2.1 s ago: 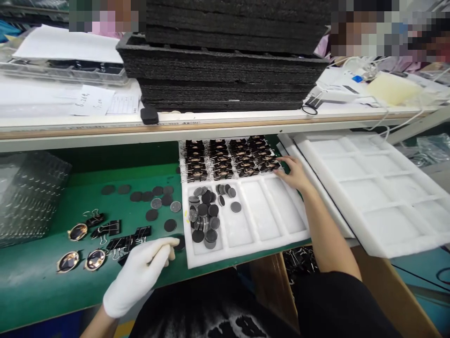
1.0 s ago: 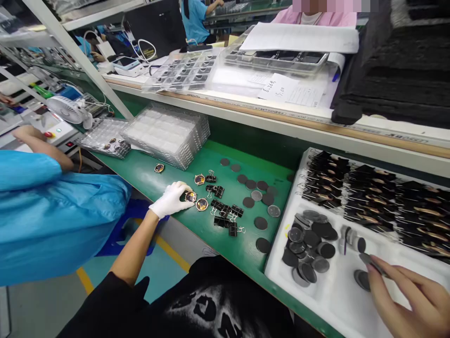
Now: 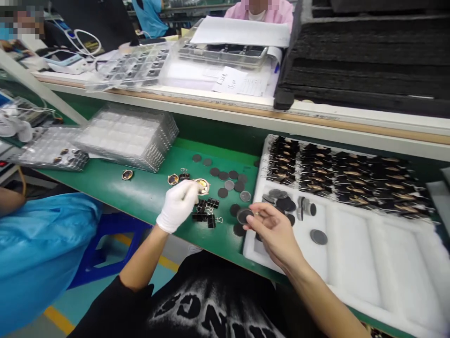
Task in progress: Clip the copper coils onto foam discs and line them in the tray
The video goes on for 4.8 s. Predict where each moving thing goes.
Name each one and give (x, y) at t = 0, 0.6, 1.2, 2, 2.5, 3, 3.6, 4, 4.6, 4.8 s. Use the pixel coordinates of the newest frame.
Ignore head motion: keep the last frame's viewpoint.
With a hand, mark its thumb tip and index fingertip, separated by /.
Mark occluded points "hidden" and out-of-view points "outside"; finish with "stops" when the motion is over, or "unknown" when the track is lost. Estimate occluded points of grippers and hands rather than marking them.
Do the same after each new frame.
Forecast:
copper coil ring: (202, 187) (261, 199) (264, 204) (240, 204) (254, 217) (266, 202) (265, 197) (241, 170) (241, 164) (240, 164)
dark foam disc: (245, 216) (262, 202) (265, 204) (241, 206) (255, 220) (267, 203) (266, 198) (242, 170) (241, 163) (240, 163)
black binder clip: hidden hidden hidden (242, 192) (246, 205) (234, 192) (228, 163) stops
black binder clip: (193, 187) (193, 187) (193, 187) (224, 175) (215, 183) stops
left hand: (195, 190)/(202, 192) (246, 204)/(253, 189) (206, 168)/(203, 172) (236, 182)/(225, 195) (241, 213)/(224, 211) (227, 193)/(213, 199) (232, 160)/(217, 162) (237, 137)/(230, 142) (234, 137)/(228, 141) (230, 141)/(229, 139)
right hand: (249, 216)/(251, 210) (263, 203)/(271, 200) (266, 205)/(261, 201) (240, 208)/(237, 204) (253, 220)/(248, 214) (266, 201)/(261, 199) (263, 194)/(259, 189) (238, 180)/(236, 167) (239, 170)/(237, 160) (236, 170)/(238, 162)

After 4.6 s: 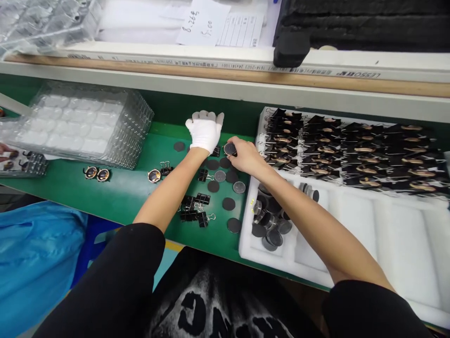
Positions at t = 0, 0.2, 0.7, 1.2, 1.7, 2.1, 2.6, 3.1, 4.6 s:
copper coil ring: (230, 150) (229, 150) (227, 150) (227, 152) (226, 150) (226, 151) (225, 151) (222, 158) (197, 147)
dark foam disc: (230, 148) (229, 149) (227, 150) (227, 151) (226, 149) (226, 150) (224, 151) (222, 158) (197, 147)
black binder clip: (216, 151) (216, 151) (216, 151) (216, 151) (217, 151) (217, 151) (216, 151) (211, 156) (191, 147)
black binder clip: (203, 175) (203, 175) (203, 175) (203, 175) (203, 175) (203, 175) (203, 175) (203, 175) (217, 150)
left hand: (220, 116)/(214, 122) (216, 122)/(214, 119) (211, 126)/(215, 117) (212, 124)/(214, 116) (219, 125)/(217, 115) (215, 124)/(218, 115) (214, 118)/(215, 116) (209, 135)/(205, 154) (187, 130)/(187, 148)
right hand: (229, 158)/(225, 146) (225, 158)/(227, 147) (223, 160)/(226, 148) (223, 163)/(226, 148) (222, 159)/(222, 148) (220, 160)/(221, 148) (219, 158)/(220, 151) (212, 138)/(216, 163) (220, 123)/(221, 127)

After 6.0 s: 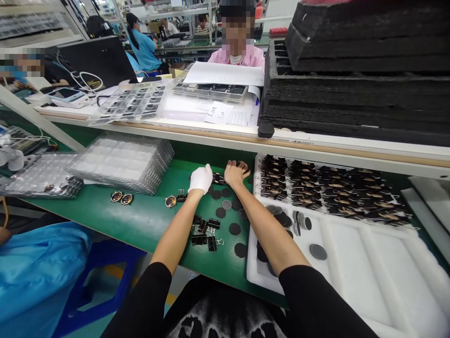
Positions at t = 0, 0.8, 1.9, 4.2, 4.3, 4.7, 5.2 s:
copper coil ring: (217, 177) (216, 177) (429, 239) hidden hidden (399, 237) (399, 237)
copper coil ring: hidden hidden hidden (182, 226) (181, 225) (253, 213) (267, 212)
dark foam disc: (217, 177) (216, 177) (411, 233) hidden hidden hidden hidden
dark foam disc: (318, 252) (318, 252) (318, 252) hidden (329, 249) (267, 218) (260, 215)
black binder clip: (213, 177) (211, 178) (386, 232) hidden (382, 235) stops
black binder clip: (223, 180) (222, 179) (438, 241) hidden hidden (415, 241) (415, 241)
left hand: (213, 172)/(208, 170) (212, 169)/(209, 175) (264, 232)/(278, 220) (186, 230)/(181, 222) (184, 222)/(180, 219) (245, 203)/(245, 199) (256, 214)/(262, 204)
right hand: (227, 164)/(234, 161) (225, 163)/(231, 160) (413, 238)/(410, 231) unknown

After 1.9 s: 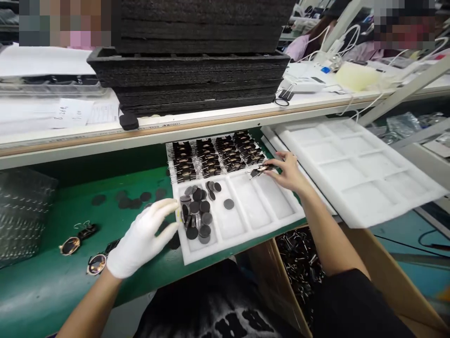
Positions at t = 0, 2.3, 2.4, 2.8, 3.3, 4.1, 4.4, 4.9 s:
copper coil ring: hidden (96, 271) (90, 273) (155, 210) (172, 207) (178, 205) (176, 210) (167, 223)
dark foam disc: (229, 204) hidden (228, 204) (172, 210) (172, 209) (182, 205) (179, 209) (170, 225)
black binder clip: hidden hidden hidden hidden hidden (117, 252) (113, 235) (163, 214)
left hand: (174, 224)/(181, 206) (107, 271)/(97, 268) (96, 267)/(91, 266) (147, 207)/(151, 203) (168, 209)/(173, 198) (117, 255)/(122, 244) (115, 241)/(111, 244) (150, 207)/(156, 203)

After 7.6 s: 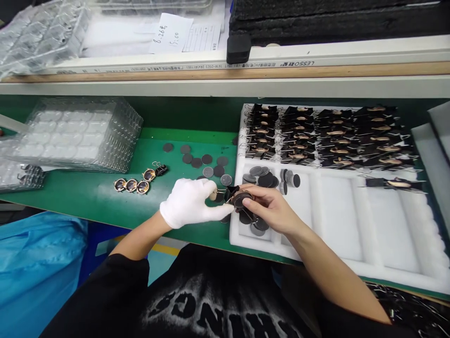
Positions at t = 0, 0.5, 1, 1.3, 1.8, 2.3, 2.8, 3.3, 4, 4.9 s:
copper coil ring: (242, 200) (248, 203) (257, 208) (254, 203) (277, 216) (417, 197) (397, 188) (399, 191) (403, 199) (403, 199)
copper coil ring: (149, 175) (149, 175) (149, 175) (149, 175) (149, 175) (149, 175) (149, 175) (149, 175) (143, 172) (237, 200)
dark foam disc: (243, 200) (247, 201) (251, 206) (250, 200) (266, 209) (423, 195) (402, 186) hidden hidden hidden
dark foam disc: hidden hidden hidden hidden hidden hidden hidden hidden (269, 211) (239, 201)
black binder clip: hidden hidden hidden hidden (315, 229) outside (429, 192) hidden hidden (431, 204)
black binder clip: (229, 194) (230, 203) (237, 211) (237, 198) (254, 206) (412, 199) (392, 191) (377, 198) stops
left hand: (228, 205)/(208, 199) (220, 210)/(198, 212) (225, 215)/(204, 213) (227, 194)/(220, 210) (244, 209)/(245, 205) (253, 235)/(260, 226) (249, 237)/(255, 232) (146, 189)/(128, 173) (148, 178)/(142, 172) (238, 209)/(239, 190)
right hand: (241, 199)/(234, 201) (243, 208)/(239, 209) (244, 216)/(242, 219) (250, 203)/(240, 204) (264, 220)/(259, 204) (413, 198)/(416, 194) (400, 192)/(408, 179) unknown

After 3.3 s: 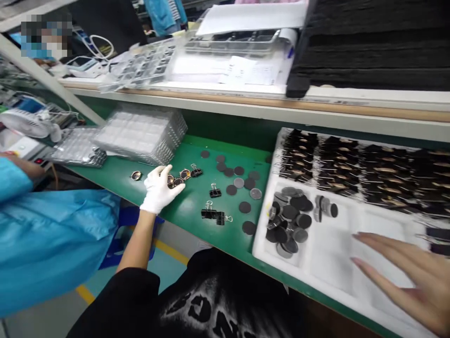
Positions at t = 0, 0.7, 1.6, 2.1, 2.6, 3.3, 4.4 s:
copper coil ring: (185, 174) (183, 169) (271, 211) (279, 208) (276, 210) (289, 198) (291, 203)
dark foam disc: hidden (302, 231) (275, 211) (281, 208) (277, 213) (292, 198) (293, 203)
black binder clip: (215, 192) (215, 192) (215, 192) (217, 191) (266, 200) (262, 200) (293, 216)
left hand: (183, 184)/(172, 168) (186, 176)/(181, 169) (271, 220)/(273, 203) (222, 186)/(213, 188) (262, 206)/(258, 196) (254, 202)/(248, 211) (213, 198)/(204, 206)

